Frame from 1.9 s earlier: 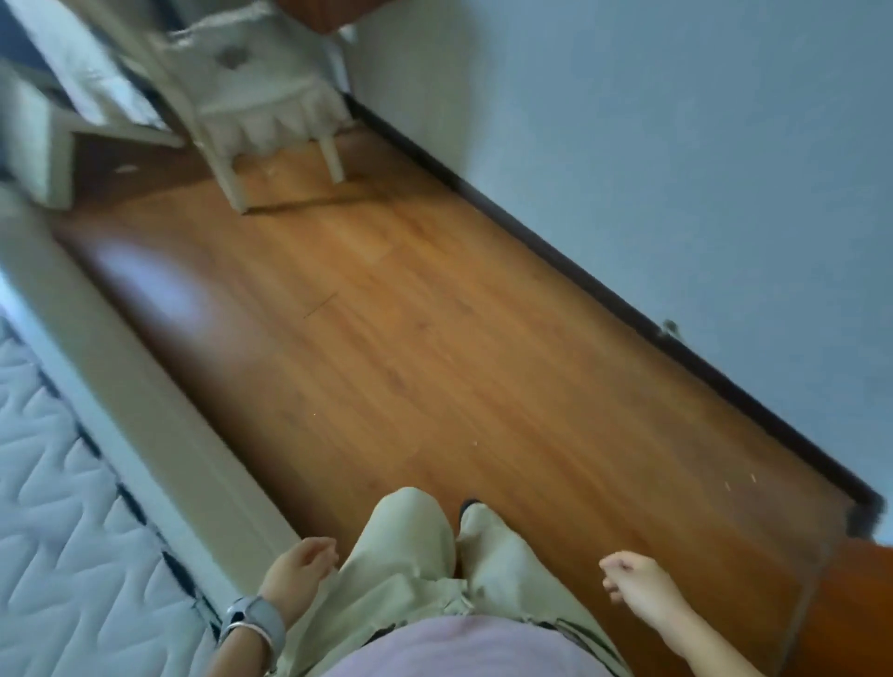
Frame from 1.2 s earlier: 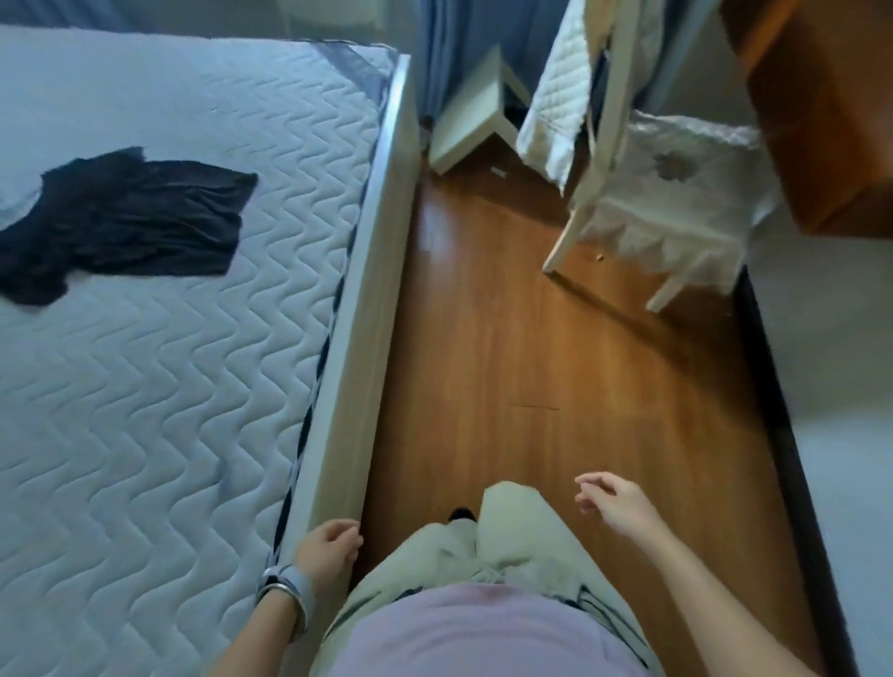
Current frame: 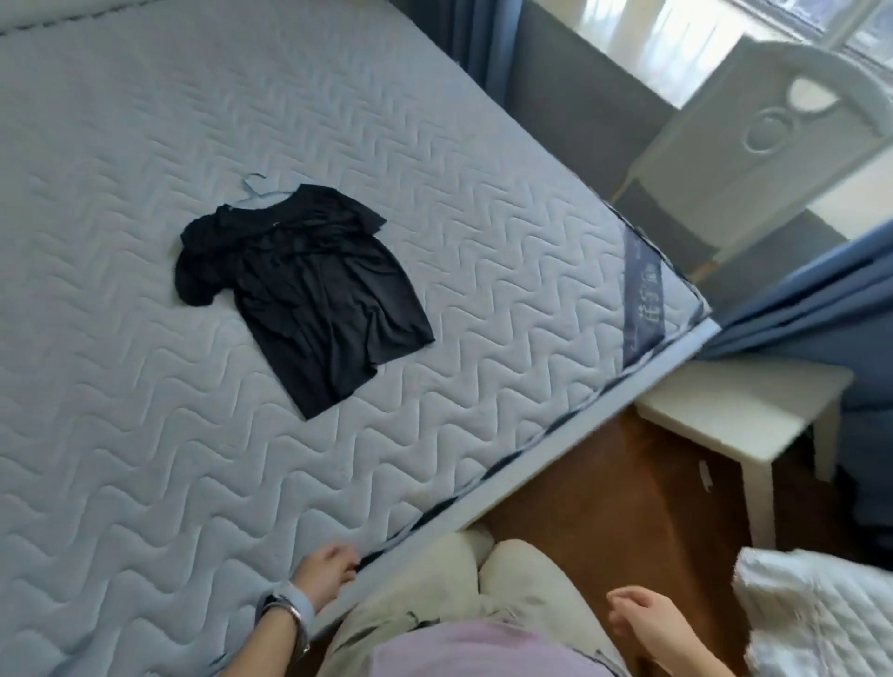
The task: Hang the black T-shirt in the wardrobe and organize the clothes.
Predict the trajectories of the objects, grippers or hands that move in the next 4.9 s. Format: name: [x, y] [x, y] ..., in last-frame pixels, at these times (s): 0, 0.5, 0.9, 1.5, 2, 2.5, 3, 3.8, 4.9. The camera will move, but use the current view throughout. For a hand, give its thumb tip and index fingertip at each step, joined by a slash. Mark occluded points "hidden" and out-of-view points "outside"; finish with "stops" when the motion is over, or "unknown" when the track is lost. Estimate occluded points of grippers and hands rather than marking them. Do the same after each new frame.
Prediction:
black Li-Ning T-shirt: [310, 290] [310, 290] [327, 295] [338, 307] [385, 389] [368, 362] [352, 331] [288, 234] outside
blue wire hanger: [257, 194] [257, 194] [257, 194] [265, 191] [289, 238] [289, 244] [289, 244] [218, 79] hidden
left hand: [363, 554]/[361, 562] [320, 409]/[317, 410] [313, 368]/[293, 380] [264, 426]/[266, 433] [327, 544]/[320, 543] [298, 387]/[290, 381] [261, 288]/[249, 281] [196, 115]/[187, 117] unknown
right hand: [616, 616]/[607, 619] [473, 363]/[467, 368] [400, 303]/[416, 298] [464, 308]/[467, 310] [525, 404]/[531, 407] [425, 329]/[425, 323] [320, 247]/[314, 229] [190, 86]/[201, 109] unknown

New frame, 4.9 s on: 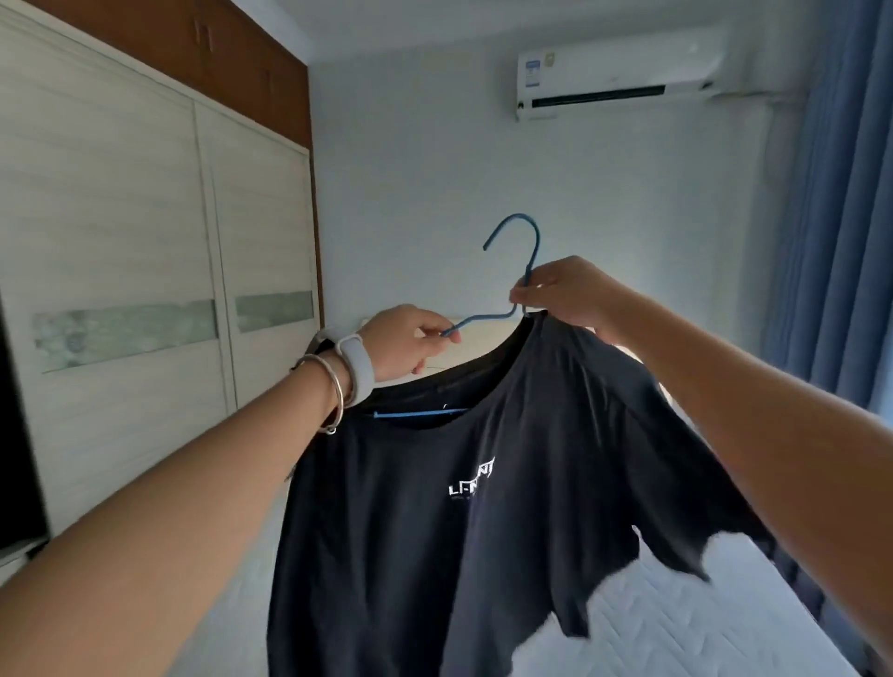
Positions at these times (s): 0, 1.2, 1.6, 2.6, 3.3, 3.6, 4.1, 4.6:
black Li-Ning T-shirt: [467, 523] outside outside outside outside outside outside outside
blue wire hanger: [522, 296] outside outside outside outside outside outside outside
left hand: [447, 334]/[461, 337] outside outside outside outside outside outside outside
right hand: [511, 291]/[508, 296] outside outside outside outside outside outside outside

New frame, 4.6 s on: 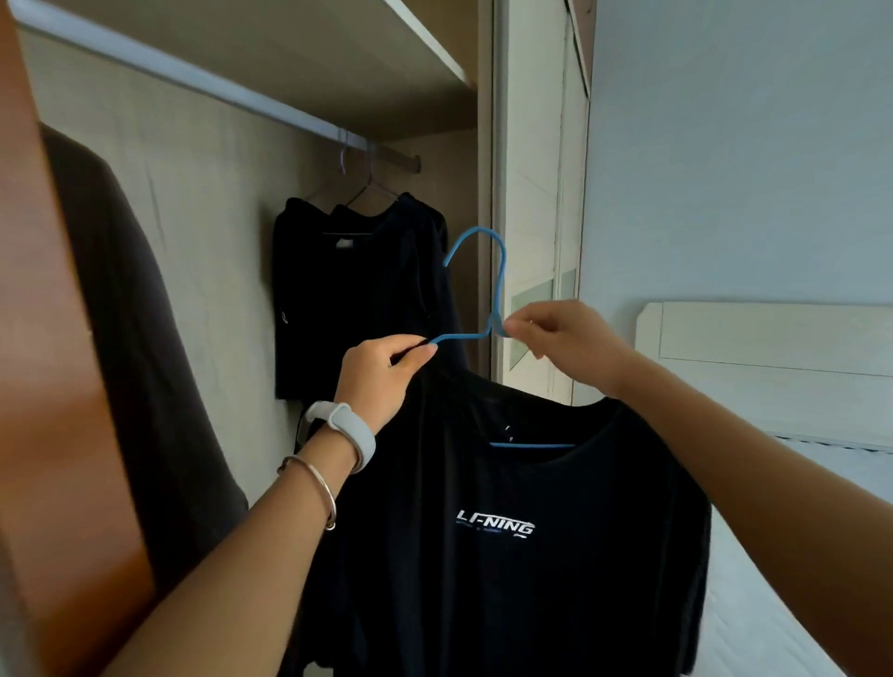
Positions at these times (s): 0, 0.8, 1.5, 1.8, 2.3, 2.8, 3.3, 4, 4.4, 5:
black Li-Ning T-shirt: [516, 544] [462, 375] [363, 361] [346, 355] [305, 313] [194, 269] [139, 302] [58, 313] [73, 330] [68, 337]
blue wire hanger: [495, 328] [424, 253] [333, 230] [301, 235] [248, 175] [112, 62] [26, 85] outside outside outside
grey T-shirt on blue hanger: [139, 391] [139, 391] [139, 391] [139, 391] [139, 391] [139, 391] [60, 293] outside stops
navy printed shorts on purple hanger: [349, 300] [349, 300] [349, 300] [349, 300] [349, 300] [349, 300] [349, 300] [349, 300] [414, 259] [411, 251]
left hand: [426, 337]/[420, 324] [394, 264]/[390, 280] [314, 220]/[298, 259] [314, 228]/[319, 249] [253, 168]/[239, 175] [51, 96]/outside [12, 108]/outside [93, 105]/[49, 115] [105, 154]/[105, 162] [99, 140]/[64, 150]
right hand: [505, 317]/[497, 328] [436, 249]/[434, 260] [350, 228]/[345, 237] [342, 231]/[337, 242] [331, 210]/[337, 214] [200, 116]/[180, 117] [118, 131]/[109, 137] [164, 130]/[168, 172] [382, 208]/[385, 191] [335, 196]/[341, 210]

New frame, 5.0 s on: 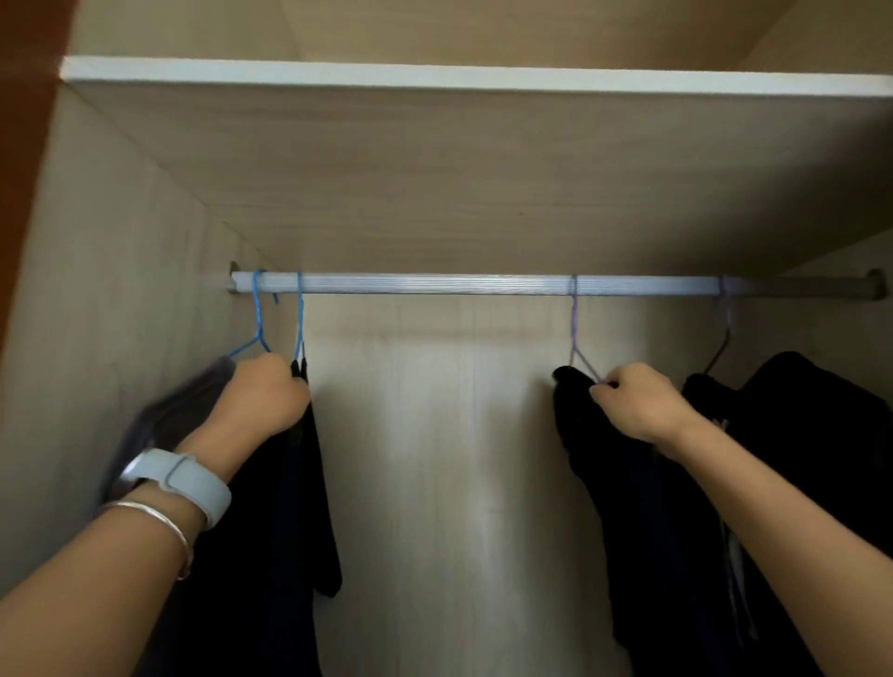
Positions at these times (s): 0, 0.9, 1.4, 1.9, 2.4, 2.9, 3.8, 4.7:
black Li-Ning T-shirt: [265, 544] [212, 560] [210, 575] [267, 447] stops
navy printed shorts on purple hanger: [656, 530] [164, 520] [220, 524] [430, 531] [480, 542] [346, 554] [171, 552] [189, 665]
black drawstring trousers on purple hanger: [802, 489] [802, 489] [802, 489] [801, 551] [775, 522] [583, 525] [379, 531] [368, 609]
left hand: [289, 376]/[277, 387] [271, 380]/[275, 389] [303, 370]/[308, 359] [442, 378]/[397, 366] [427, 398]/[383, 358] [362, 396]/[341, 359] [331, 395]/[324, 369] [340, 483]/[324, 419]
right hand: [592, 387]/[604, 408] [325, 385]/[326, 385] [332, 375]/[341, 402] [701, 394]/[700, 386] [743, 395]/[754, 396] [569, 397]/[570, 408] [417, 396]/[413, 405] [399, 433]/[405, 392]

